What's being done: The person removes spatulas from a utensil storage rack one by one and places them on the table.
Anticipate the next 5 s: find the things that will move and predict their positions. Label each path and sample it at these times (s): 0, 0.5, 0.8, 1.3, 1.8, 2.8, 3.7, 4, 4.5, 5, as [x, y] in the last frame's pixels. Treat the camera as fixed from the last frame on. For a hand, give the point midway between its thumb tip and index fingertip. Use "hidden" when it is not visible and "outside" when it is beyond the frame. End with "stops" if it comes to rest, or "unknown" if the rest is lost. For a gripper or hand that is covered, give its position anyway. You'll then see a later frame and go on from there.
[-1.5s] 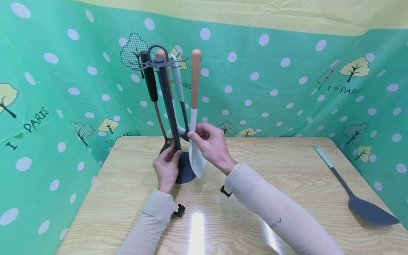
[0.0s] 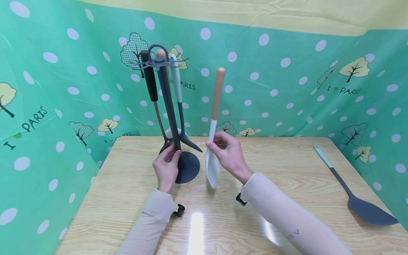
white spatula with wooden handle: [213, 128] [222, 133] [224, 134] [234, 139] [244, 142] [266, 145] [288, 149] [295, 153] [307, 162] [320, 171]
right hand: [205, 142] [215, 145] [218, 147] [227, 150] [239, 152] [262, 153] [285, 154] [292, 158] [304, 165] [317, 174]

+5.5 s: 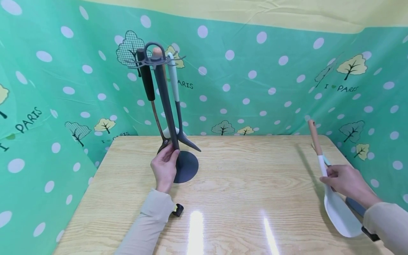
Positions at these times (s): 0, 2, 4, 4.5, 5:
white spatula with wooden handle: [325, 176] [325, 188] hidden hidden [320, 184]
right hand: [323, 180] [322, 188] unknown

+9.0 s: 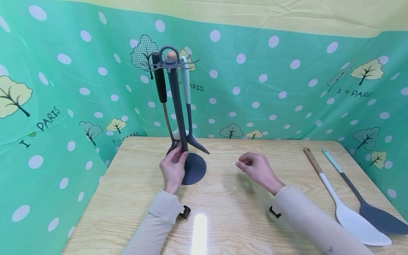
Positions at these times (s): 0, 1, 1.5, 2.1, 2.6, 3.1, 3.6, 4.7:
dark gray spatula with mint handle: [189, 108] [189, 108] [189, 108] [189, 108] [189, 108] [189, 108] [190, 110] [195, 114]
right hand: [236, 164] [216, 154] [207, 147] [199, 139] [193, 129] [188, 123] [187, 127] [192, 131]

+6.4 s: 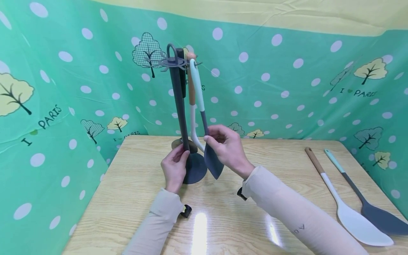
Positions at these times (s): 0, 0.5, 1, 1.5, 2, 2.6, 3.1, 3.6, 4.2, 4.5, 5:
dark gray spatula with mint handle: [204, 119] [208, 117] [211, 117] [218, 120] [224, 123] [229, 129] [237, 133] [247, 138] [258, 139] [265, 143] [276, 149]
right hand: [202, 135] [205, 133] [208, 134] [214, 135] [220, 139] [226, 142] [234, 146] [243, 148] [253, 148] [261, 152] [273, 160]

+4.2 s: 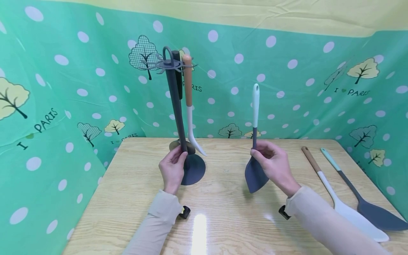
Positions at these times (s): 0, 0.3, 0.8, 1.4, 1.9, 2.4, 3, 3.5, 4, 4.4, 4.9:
dark gray spatula with mint handle: [254, 139] [262, 142] [273, 149] [287, 155] [298, 160] [303, 168] [307, 177] [308, 182] [310, 185] stops
right hand: [250, 148] [258, 152] [269, 159] [284, 163] [296, 167] [302, 173] [305, 181] [307, 185] [309, 188] stops

